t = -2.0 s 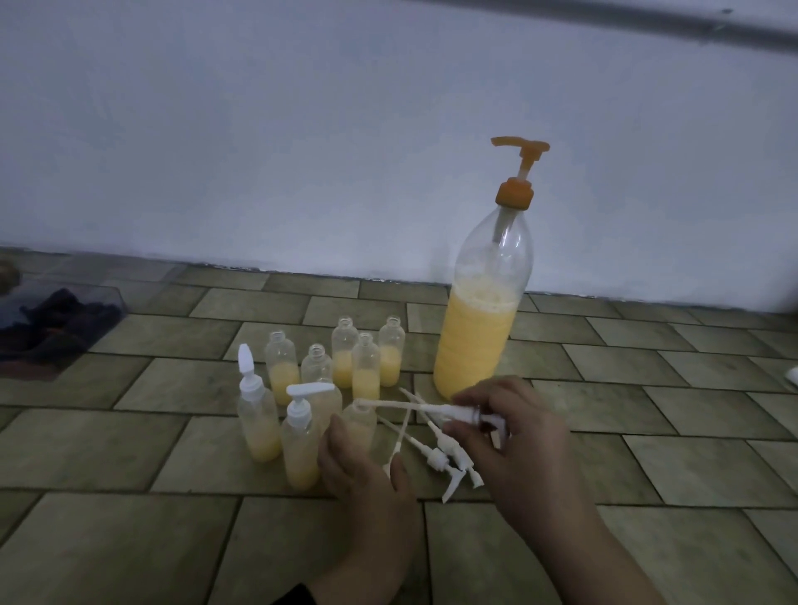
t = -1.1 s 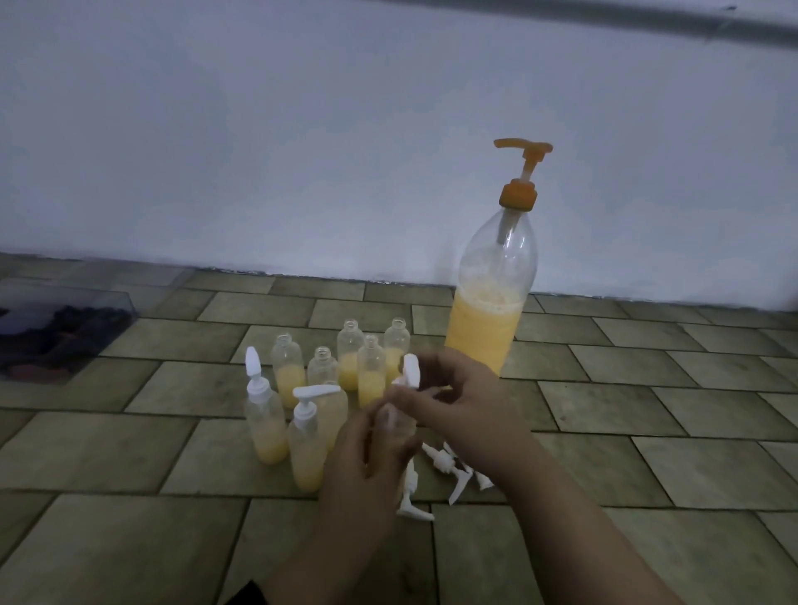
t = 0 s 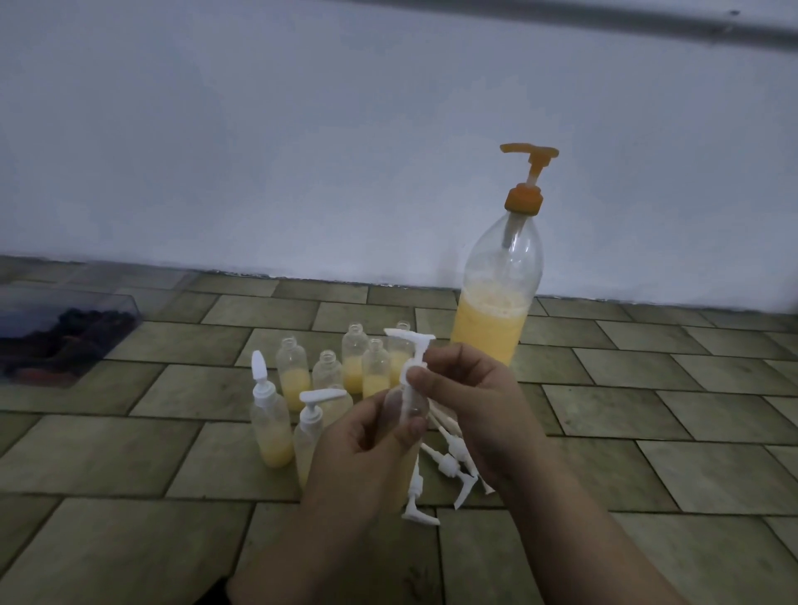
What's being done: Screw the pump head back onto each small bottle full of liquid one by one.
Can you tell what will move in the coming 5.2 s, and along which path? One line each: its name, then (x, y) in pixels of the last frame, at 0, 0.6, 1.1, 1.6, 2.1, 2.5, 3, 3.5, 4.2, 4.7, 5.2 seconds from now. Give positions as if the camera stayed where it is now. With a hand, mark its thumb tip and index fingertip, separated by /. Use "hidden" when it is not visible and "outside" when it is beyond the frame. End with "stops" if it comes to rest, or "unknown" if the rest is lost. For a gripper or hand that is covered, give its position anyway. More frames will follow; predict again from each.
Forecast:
small clear bottle of yellow liquid: (398, 430) (407, 437) (390, 431) (385, 448) (374, 448) stops
white pump head with tube: (414, 372) (428, 382) (411, 383) (398, 403) (377, 404) (381, 410) stops
small clear bottle of yellow liquid: (294, 373) (294, 373) (294, 373) (294, 373) (294, 373) (294, 373) (286, 368) (243, 258) (327, 332) (360, 338) (375, 349)
white pump head with tube: (415, 485) (415, 485) (415, 485) (415, 485) (415, 485) (415, 485) (408, 477) (544, 276) (505, 243) (399, 289) (410, 293)
left hand: (423, 419)/(421, 393) (432, 431)/(430, 398) (420, 421)/(416, 386) (275, 418)/(270, 393) (231, 399)/(237, 376) (276, 398)/(287, 367) (287, 375)/(288, 362) (258, 266)/(243, 234) (351, 369)/(341, 304) (391, 360)/(384, 326) (399, 377)/(406, 341)
right hand: (416, 379)/(414, 366) (411, 386)/(404, 371) (400, 391)/(395, 369) (380, 416)/(382, 406) (364, 418)/(364, 401) (434, 426)/(406, 399) (417, 497)/(399, 499) (556, 292)/(552, 269) (524, 257)/(511, 235) (423, 286)/(405, 282) (424, 301)/(408, 294)

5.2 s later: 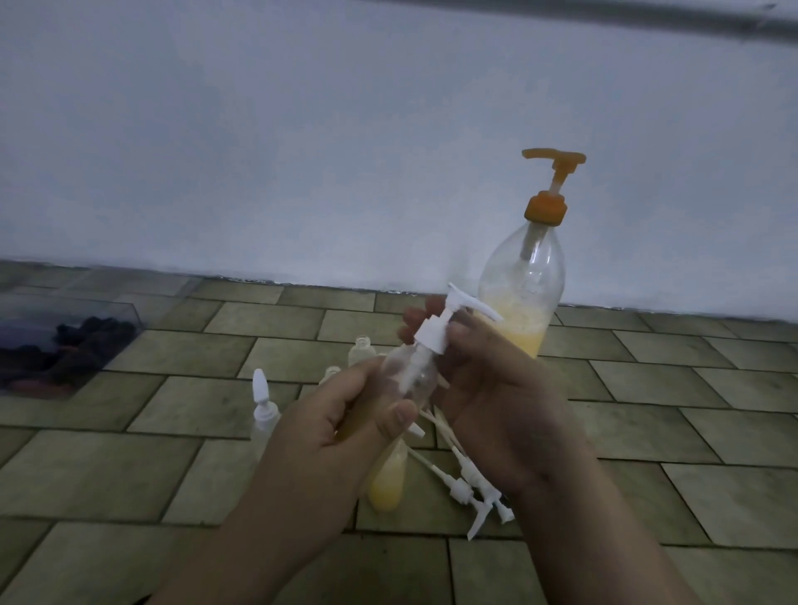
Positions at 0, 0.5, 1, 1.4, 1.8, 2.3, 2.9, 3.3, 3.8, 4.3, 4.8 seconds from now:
small clear bottle of yellow liquid: (389, 394) (390, 437) (373, 402) (233, 293) (262, 373) (283, 384) stops
white pump head with tube: (433, 333) (436, 382) (440, 350) (219, 221) (254, 336) (264, 345) stops
small clear bottle of yellow liquid: (333, 392) (333, 392) (333, 392) (333, 392) (333, 392) (333, 392) (333, 392) (337, 393) (334, 333) (348, 334) (362, 347)
white pump head with tube: (487, 479) (487, 479) (487, 479) (487, 479) (487, 479) (487, 479) (477, 461) (478, 460) (511, 401) (527, 350) (552, 332)
left hand: (414, 414)/(420, 369) (426, 450)/(417, 382) (399, 407)/(381, 345) (270, 273)/(241, 242) (265, 379)/(272, 367) (251, 392)/(256, 359) (333, 396)/(338, 345) (339, 402)/(340, 382) (343, 328)/(325, 316) (377, 334)/(362, 296) (387, 354)/(375, 308)
right hand: (441, 327)/(424, 318) (457, 365)/(440, 361) (414, 350)/(420, 351) (496, 378)/(502, 359) (513, 456)/(516, 441) (508, 456)/(511, 438) (460, 451)/(467, 439) (457, 452)/(462, 453) (496, 411)/(511, 374) (501, 384)/(508, 305) (518, 364)/(517, 292)

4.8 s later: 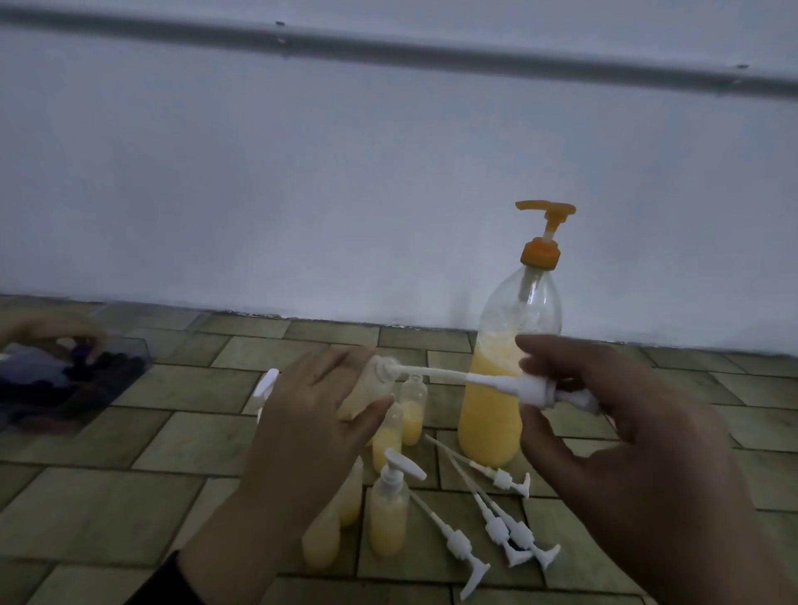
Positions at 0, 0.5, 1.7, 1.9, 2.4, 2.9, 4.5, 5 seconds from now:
small clear bottle of yellow liquid: (367, 389) (392, 415) (377, 440) (379, 446) (376, 458) (332, 376) (314, 443) (314, 443)
white pump head with tube: (535, 390) (417, 341) (405, 347) (411, 360) (405, 370) (356, 299) hidden hidden
left hand: (390, 395)/(379, 350) (428, 386)/(422, 369) (396, 384)/(414, 391) (407, 397)/(420, 402) (408, 406)/(417, 406) (374, 343)/(357, 321) (345, 445)/(395, 431) (348, 472)/(379, 450)
right hand: (514, 409)/(511, 342) (419, 310)/(402, 330) (405, 351)/(402, 339) (413, 351)/(418, 330) (407, 369)/(395, 377) (431, 355)/(429, 318) (451, 529)/(453, 499) (439, 519)/(447, 497)

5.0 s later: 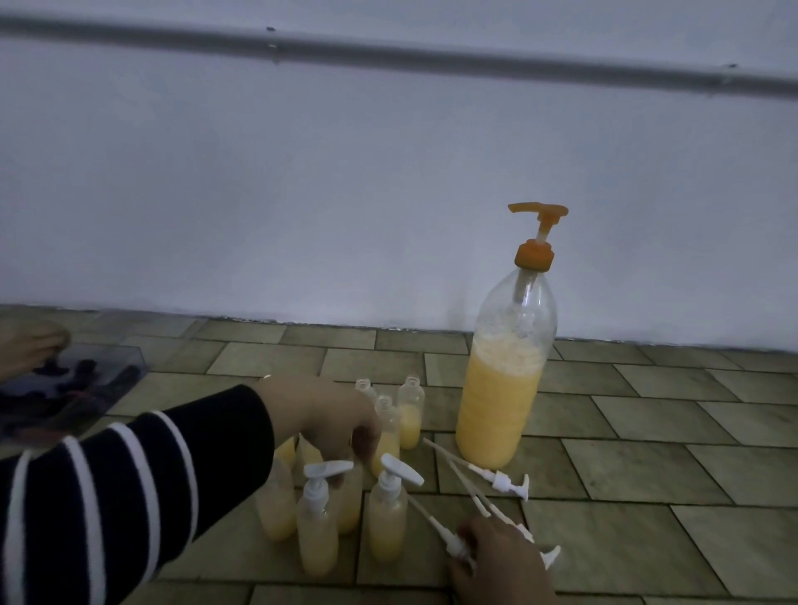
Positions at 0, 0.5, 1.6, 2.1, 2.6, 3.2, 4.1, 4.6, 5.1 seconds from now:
small clear bottle of yellow liquid: (348, 495) (350, 490) (339, 390) (328, 402) (368, 405) (358, 407) (357, 411) (347, 417) (343, 423)
white pump head with tube: (458, 546) (462, 543) (521, 353) (518, 348) (403, 353) (386, 344) (394, 352) (389, 357) (355, 361)
left hand: (345, 479)/(377, 456) (347, 481)/(378, 460) (354, 378)/(352, 344) (370, 402)/(355, 343) (402, 407)/(391, 349) (396, 401)/(385, 343) (396, 401)/(385, 342) (389, 398)/(382, 336) (372, 399)/(365, 357)
right hand: (438, 525)/(446, 501) (421, 599)/(451, 568) (512, 365)/(525, 333) (506, 360)/(518, 325) (396, 359)/(401, 302) (387, 354)/(407, 296) (383, 360)/(396, 338) (385, 354)/(383, 330) (419, 371)/(445, 320)

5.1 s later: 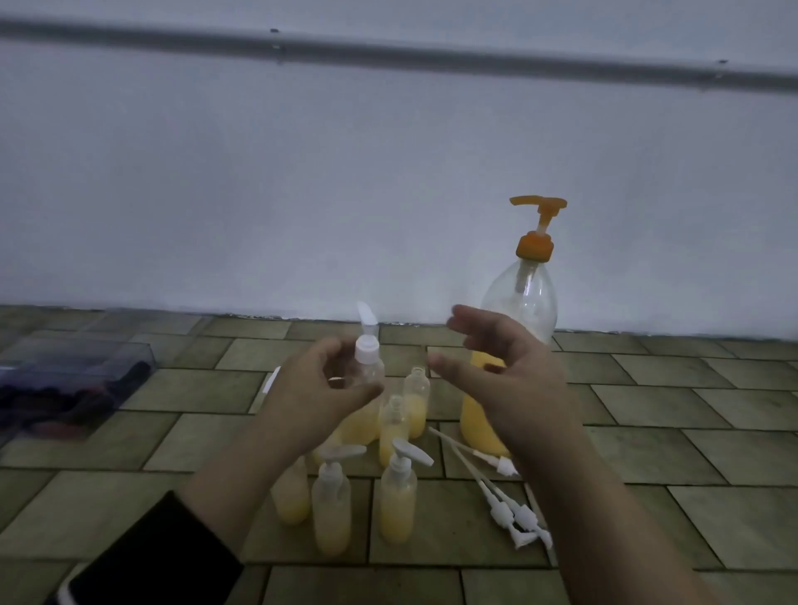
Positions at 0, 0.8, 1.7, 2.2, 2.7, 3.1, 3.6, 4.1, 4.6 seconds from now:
small clear bottle of yellow liquid: (362, 402) (368, 468) (360, 478) stops
white pump head with tube: (367, 348) (360, 430) (355, 426) stops
small clear bottle of yellow liquid: (393, 429) (393, 429) (393, 434) (416, 406) (401, 365) (400, 368) (411, 376) stops
white pump head with tube: (501, 514) (501, 514) (497, 514) (519, 470) (562, 341) (548, 329) (451, 333) (439, 334) (436, 337)
left hand: (383, 384)/(375, 346) (359, 443)/(353, 439) (406, 435)/(405, 396) (418, 400)/(416, 372) (430, 353)/(409, 321) (437, 381)/(427, 326) (442, 374)/(430, 323) stops
right hand: (429, 355)/(452, 308) (490, 484)/(492, 471) (495, 556)/(501, 543) (507, 471)/(514, 468) (550, 348)/(550, 318) (537, 334)/(526, 303) (432, 335)/(445, 287) (437, 332)/(435, 315) (438, 331)/(433, 314)

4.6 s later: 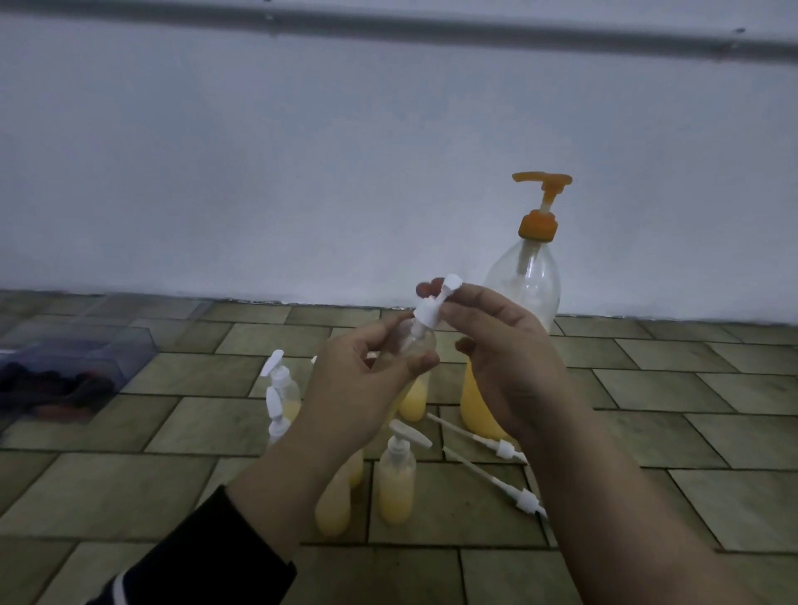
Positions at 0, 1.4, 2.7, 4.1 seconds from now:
small clear bottle of yellow liquid: (407, 355) (410, 348) (401, 420) (403, 414)
white pump head with tube: (429, 312) (445, 294) (407, 390) (408, 390)
small clear bottle of yellow liquid: hidden hidden (368, 397) (373, 358)
white pump head with tube: (527, 501) (527, 501) hidden (566, 311)
left hand: (438, 353)/(425, 302) (427, 340)/(436, 312) (378, 383)/(376, 362) (374, 322)/(398, 323)
right hand: (436, 311)/(431, 294) (438, 285)/(430, 266) (404, 412)/(401, 378) (557, 319)/(556, 289)

